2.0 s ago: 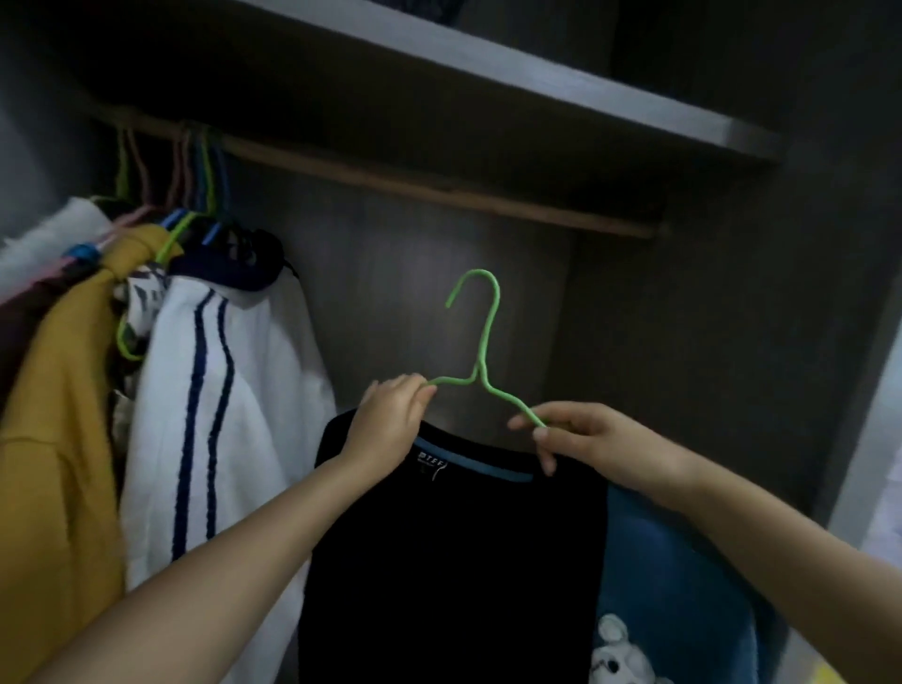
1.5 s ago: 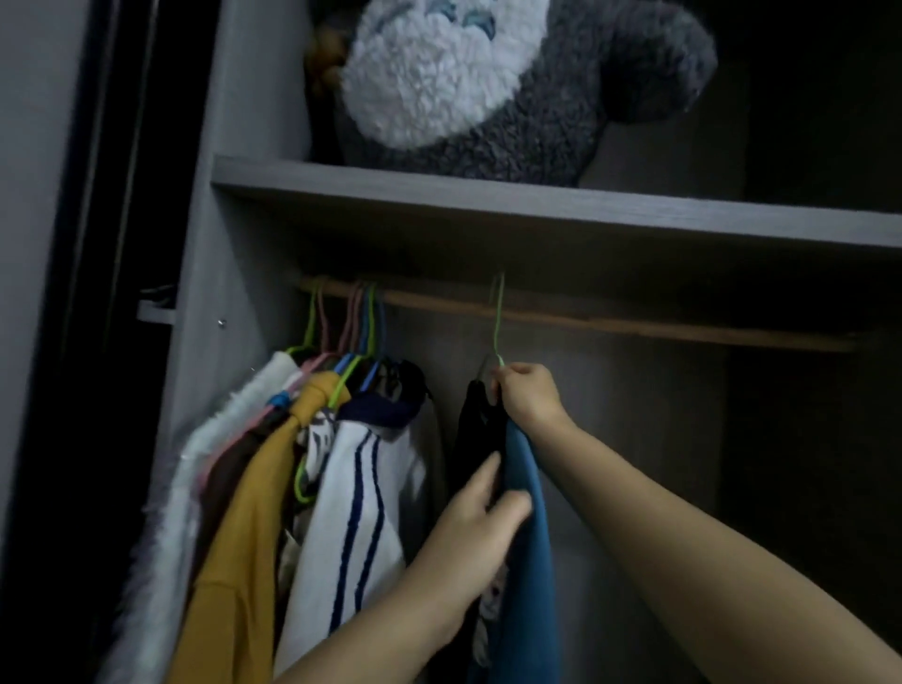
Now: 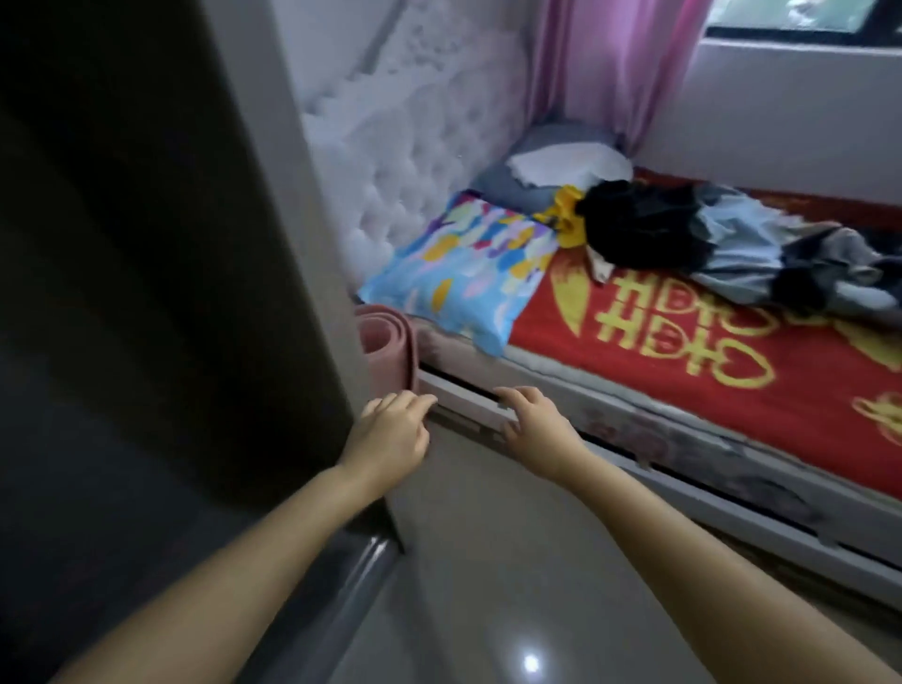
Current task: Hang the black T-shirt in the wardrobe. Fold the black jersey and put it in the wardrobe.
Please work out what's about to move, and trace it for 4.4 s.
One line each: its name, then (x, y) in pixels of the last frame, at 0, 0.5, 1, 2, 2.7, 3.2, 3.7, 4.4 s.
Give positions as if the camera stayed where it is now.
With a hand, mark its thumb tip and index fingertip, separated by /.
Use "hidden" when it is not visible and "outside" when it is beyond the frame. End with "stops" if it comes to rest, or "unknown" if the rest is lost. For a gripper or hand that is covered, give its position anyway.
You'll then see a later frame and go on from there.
black jersey with white sleeves: (806, 271) (806, 271) (806, 271) (806, 271) (830, 274) (813, 245) (846, 188) (835, 180)
left hand: (419, 419)/(433, 389) (730, 413)/(735, 393) (810, 338)/(818, 325) (829, 294)/(828, 284) (809, 259)/(815, 260) (900, 144)/outside (868, 171)/(871, 150) outside
right hand: (506, 420)/(495, 387) (838, 458)/(827, 435) outside (867, 346)/(859, 343) (842, 361)/(840, 352) (851, 198)/(846, 183) outside outside

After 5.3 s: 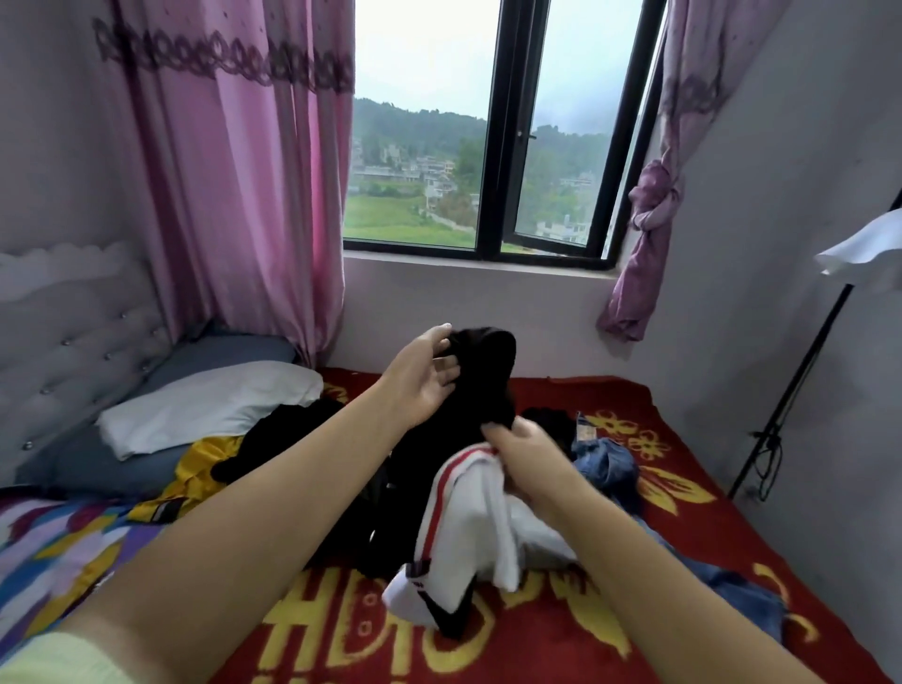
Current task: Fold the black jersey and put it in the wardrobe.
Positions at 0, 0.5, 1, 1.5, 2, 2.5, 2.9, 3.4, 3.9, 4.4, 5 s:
black jersey with white sleeves: (451, 479) (525, 515) (488, 546) (516, 514) (541, 516) (538, 506) (545, 493) (510, 489) (385, 477) (271, 495) (247, 569)
left hand: (456, 329)/(471, 340) (463, 459)/(470, 448) (520, 418)/(524, 411) (503, 379)/(505, 378) (424, 354)/(411, 372) (460, 351)/(459, 364) (568, 331)/(580, 326) (536, 323)/(525, 327) (405, 303)/(417, 291) (167, 344)/(172, 341) (242, 625)/(236, 619)
right hand: (481, 427)/(473, 439) (582, 372)/(570, 366) (532, 400)/(521, 395) (574, 369)/(565, 376) (683, 360)/(660, 367) (674, 329)/(676, 362) (543, 362)/(538, 334) (564, 416)/(545, 382) (485, 505)/(491, 514) (423, 409)/(418, 414) (404, 496)/(387, 499)

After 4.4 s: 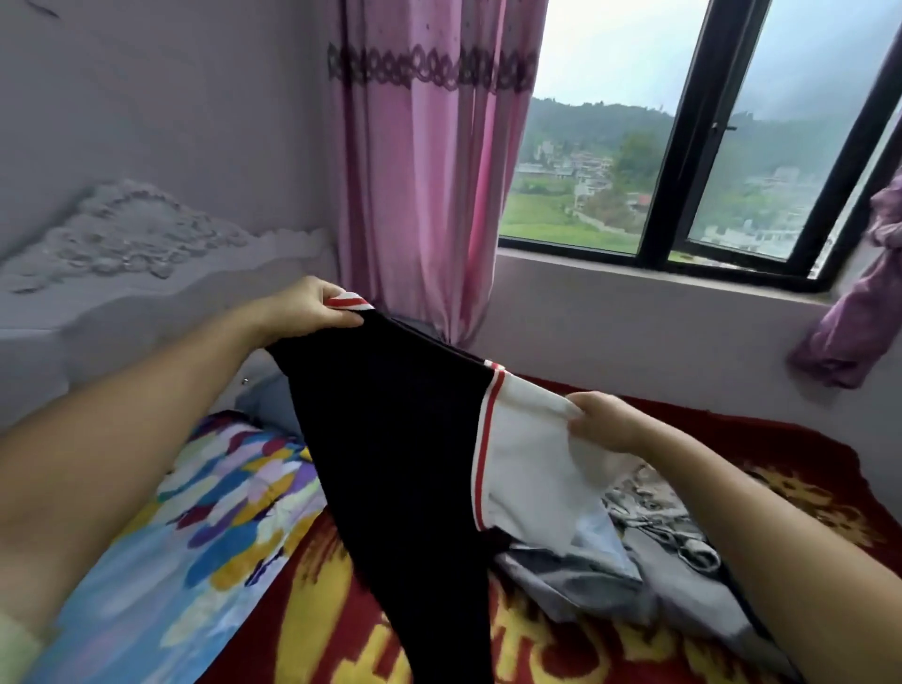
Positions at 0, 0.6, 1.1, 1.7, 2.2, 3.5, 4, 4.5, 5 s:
black jersey with white sleeves: (423, 472) (393, 532) outside outside outside (372, 634) (382, 670) outside outside
left hand: (361, 322)/(364, 321) (392, 583)/(386, 575) outside outside outside outside outside outside/(345, 666) outside
right hand: (573, 422)/(568, 426) (534, 504)/(516, 502) outside/(564, 677) outside outside outside outside (427, 670)/(407, 640) outside

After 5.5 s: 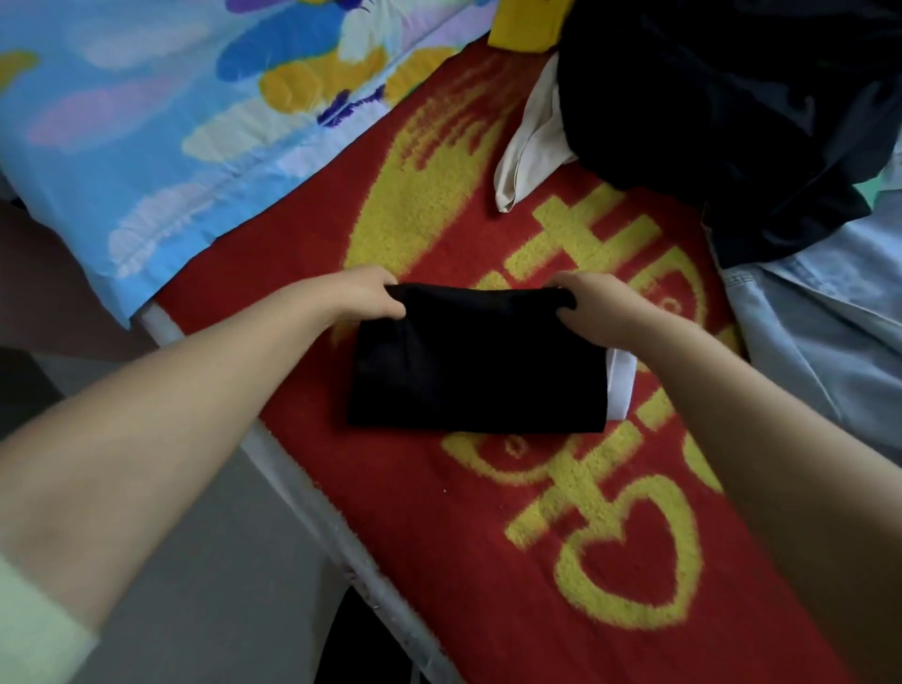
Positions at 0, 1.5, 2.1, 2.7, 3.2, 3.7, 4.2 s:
black jersey with white sleeves: (482, 360) (474, 343) outside hidden hidden outside outside
left hand: (402, 312)/(397, 311) (330, 367)/(417, 303) outside unknown
right hand: (562, 305)/(544, 290) (592, 375)/(526, 294) outside unknown

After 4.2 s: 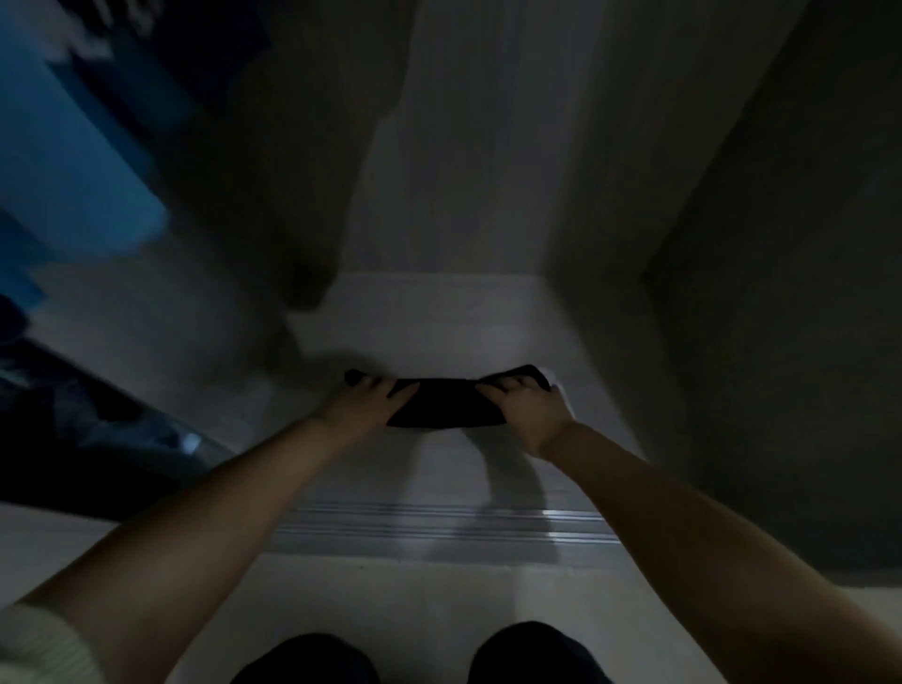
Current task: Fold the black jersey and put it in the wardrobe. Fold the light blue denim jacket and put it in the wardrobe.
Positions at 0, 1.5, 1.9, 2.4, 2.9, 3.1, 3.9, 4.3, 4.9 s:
left hand: (380, 402)/(416, 377) (874, 144)/(802, 160) unknown
right hand: (508, 417)/(481, 377) outside unknown

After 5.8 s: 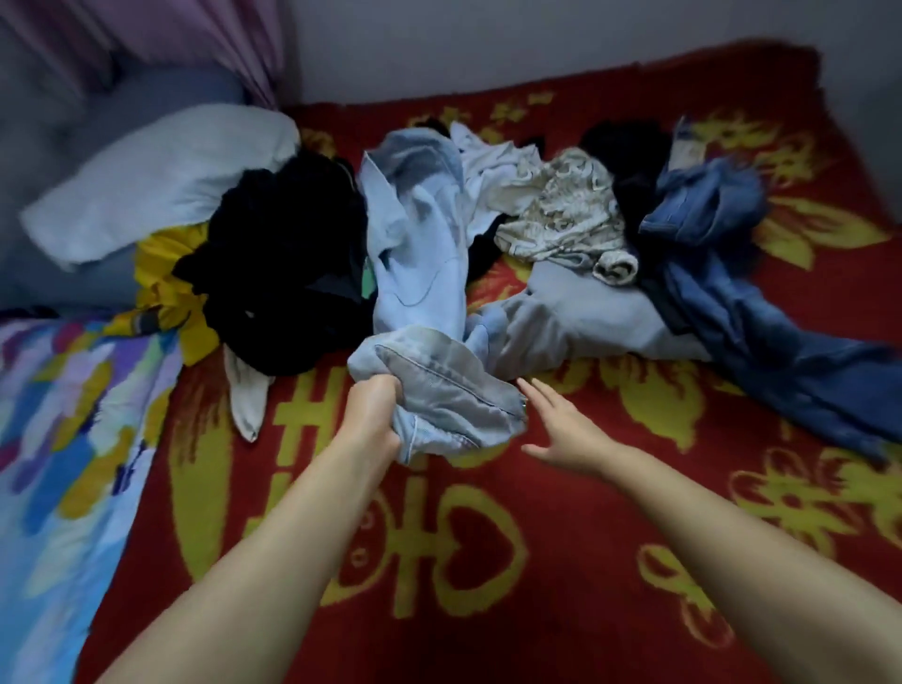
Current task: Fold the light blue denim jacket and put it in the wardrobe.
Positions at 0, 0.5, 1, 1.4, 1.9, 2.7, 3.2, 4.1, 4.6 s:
light blue denim jacket: (423, 296) (371, 343) (424, 301) (478, 230) outside (650, 348) (721, 397) (770, 313) (616, 304)
left hand: (403, 401)/(418, 383) (76, 154)/outside unknown
right hand: (518, 447)/(520, 375) (401, 308)/(398, 179) unknown

